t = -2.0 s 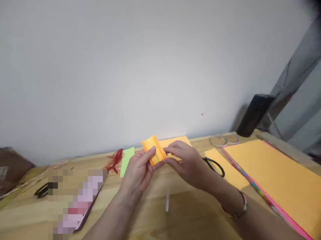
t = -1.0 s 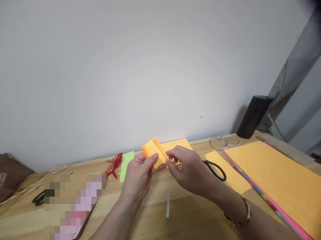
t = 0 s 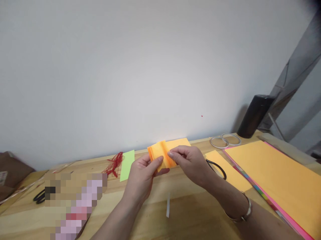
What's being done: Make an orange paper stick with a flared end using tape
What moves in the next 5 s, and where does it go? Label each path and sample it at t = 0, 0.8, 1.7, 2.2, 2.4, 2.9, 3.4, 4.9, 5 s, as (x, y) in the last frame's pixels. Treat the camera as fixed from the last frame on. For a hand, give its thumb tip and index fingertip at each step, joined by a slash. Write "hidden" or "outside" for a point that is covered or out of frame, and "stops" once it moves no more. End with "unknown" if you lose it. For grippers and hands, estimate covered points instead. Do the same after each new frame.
pleated orange paper: (161, 155) (166, 159) (165, 163) (165, 157) (165, 157) (164, 163) stops
left hand: (164, 155)/(165, 152) (166, 158)/(169, 154) (167, 158)/(168, 152) (162, 157)/(163, 159) (163, 158)/(163, 160) (164, 155)/(168, 151) (163, 155)/(166, 152) (162, 154)/(165, 150) (161, 154)/(164, 150)
right hand: (171, 152)/(171, 162) (170, 156)/(178, 162) (170, 157)/(175, 161) (171, 156)/(179, 162) (172, 156)/(179, 162) (168, 157)/(174, 161) (170, 158)/(179, 161) (170, 156)/(179, 161) (170, 154)/(181, 160)

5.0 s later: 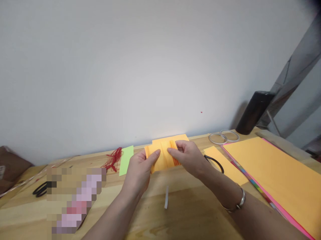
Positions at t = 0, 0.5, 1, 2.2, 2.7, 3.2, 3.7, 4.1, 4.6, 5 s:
pleated orange paper: (162, 156) (164, 153) (164, 155) (164, 154) (163, 155) (162, 158) (163, 156) (165, 161) (167, 163) (156, 156)
left hand: (160, 149)/(163, 145) (160, 151)/(164, 145) (163, 152)/(164, 145) (162, 150)/(165, 145) (160, 148)/(164, 144) (163, 150)/(170, 156) (164, 151)/(170, 163) (165, 152)/(168, 168) (174, 160)/(178, 156) (156, 147)/(160, 148)
right hand: (169, 150)/(180, 155) (170, 146)/(170, 149) (169, 150)/(169, 151) (164, 154)/(163, 147) (166, 149)/(179, 158) (163, 156)/(164, 160) (166, 154)/(169, 154) (165, 157)/(164, 155) (169, 151)/(172, 155) (174, 140)/(171, 135)

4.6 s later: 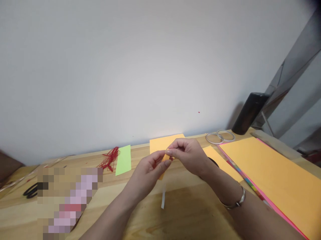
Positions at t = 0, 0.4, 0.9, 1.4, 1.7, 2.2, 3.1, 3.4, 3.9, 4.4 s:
pleated orange paper: (165, 162) (153, 155) (158, 160) (167, 165) (176, 173) (167, 182) (156, 176) (157, 178) stops
large black-handled scissors: (213, 162) (213, 162) (213, 162) (213, 162) (213, 162) (213, 162) (188, 173) (181, 189) (181, 191) (180, 193)
left hand: (171, 159)/(175, 155) (153, 146)/(157, 148) (158, 150)/(161, 151) (172, 160)/(175, 168) (179, 178)/(184, 186) (171, 184)/(172, 193) (158, 176)/(161, 177) (158, 177)/(162, 181) (161, 179)/(163, 180) (159, 181)/(162, 182)
right hand: (167, 150)/(169, 154) (172, 139)/(168, 134) (164, 170)/(174, 156) (174, 158)/(174, 151) (173, 174)/(179, 179) (172, 175)/(173, 178) (178, 184)/(182, 165) (174, 205)/(184, 187) (175, 205)/(185, 191) (173, 207)/(185, 192)

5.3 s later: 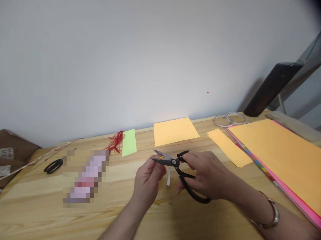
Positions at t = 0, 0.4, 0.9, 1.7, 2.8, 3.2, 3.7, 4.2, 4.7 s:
pleated orange paper: (161, 159) (161, 158) (161, 159) (157, 153) (159, 159) (163, 161) (169, 159) (175, 165) (153, 147)
large black-handled scissors: (183, 172) (183, 172) (183, 171) (196, 163) (202, 158) (209, 158) stops
left hand: (162, 161)/(166, 164) (161, 161)/(165, 164) (162, 161)/(166, 164) (157, 153)/(161, 155) (158, 150)/(161, 152) (161, 154)/(164, 150) (166, 156)/(165, 151) (175, 166)/(180, 167) (153, 148)/(153, 155)
right hand: (175, 186)/(184, 169) (175, 183)/(185, 169) (176, 177)/(186, 168) (195, 163)/(203, 165) (211, 156)/(210, 160) (164, 175)/(167, 172) (176, 159)/(183, 169) (176, 166)/(184, 175) (166, 221)/(158, 209)

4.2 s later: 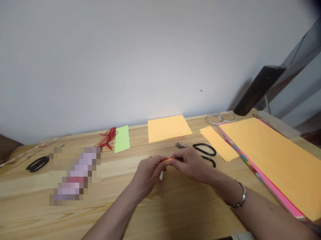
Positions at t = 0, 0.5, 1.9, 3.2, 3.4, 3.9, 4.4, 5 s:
pleated orange paper: (167, 161) (145, 143) (151, 147) (157, 149) (158, 149) (158, 149) (157, 151) (155, 148)
large black-handled scissors: (200, 152) (200, 152) (196, 153) (176, 160) (176, 160) (176, 161) (175, 158) (187, 156)
left hand: (167, 161)/(172, 162) (145, 143)/(146, 150) (151, 146)/(155, 151) (156, 151)/(160, 153) (157, 151)/(161, 154) (158, 150)/(162, 154) (157, 149)/(159, 157) (157, 148)/(157, 156)
right hand: (168, 161)/(175, 169) (157, 212)/(150, 202) (200, 153)/(199, 153) (168, 168)/(176, 155) (167, 168)/(176, 156) (168, 167)/(176, 155) (169, 162)/(178, 156) (193, 158)/(193, 158)

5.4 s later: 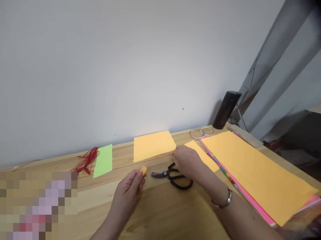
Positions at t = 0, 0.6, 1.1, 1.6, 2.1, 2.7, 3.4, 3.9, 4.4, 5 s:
pleated orange paper: (143, 171) (142, 171) (131, 174) (132, 172) (134, 173) (135, 170) (142, 173) (141, 172) (137, 170) (142, 172)
large black-handled scissors: (174, 176) (174, 176) (174, 176) (175, 171) (196, 150) (200, 151) stops
thin white tape roll: (197, 133) (192, 131) (150, 166) (182, 163) (192, 143) (149, 165) (155, 162) (156, 160) (157, 159) (152, 174)
left hand: (143, 173)/(146, 175) (143, 171)/(146, 175) (131, 169)/(140, 170) (132, 168)/(140, 174) (135, 168)/(143, 173) (135, 170)/(141, 172) (142, 174)/(147, 178) (142, 173)/(146, 173) (137, 171)/(142, 169) (143, 173)/(146, 181)
right hand: (177, 157)/(176, 160) (191, 136)/(189, 136) (157, 169)/(156, 175) (187, 174)/(179, 174) (186, 149)/(191, 148) (149, 173)/(154, 183) (149, 172)/(151, 177) (153, 168)/(150, 162) (158, 161)/(157, 165) (148, 174)/(151, 178)

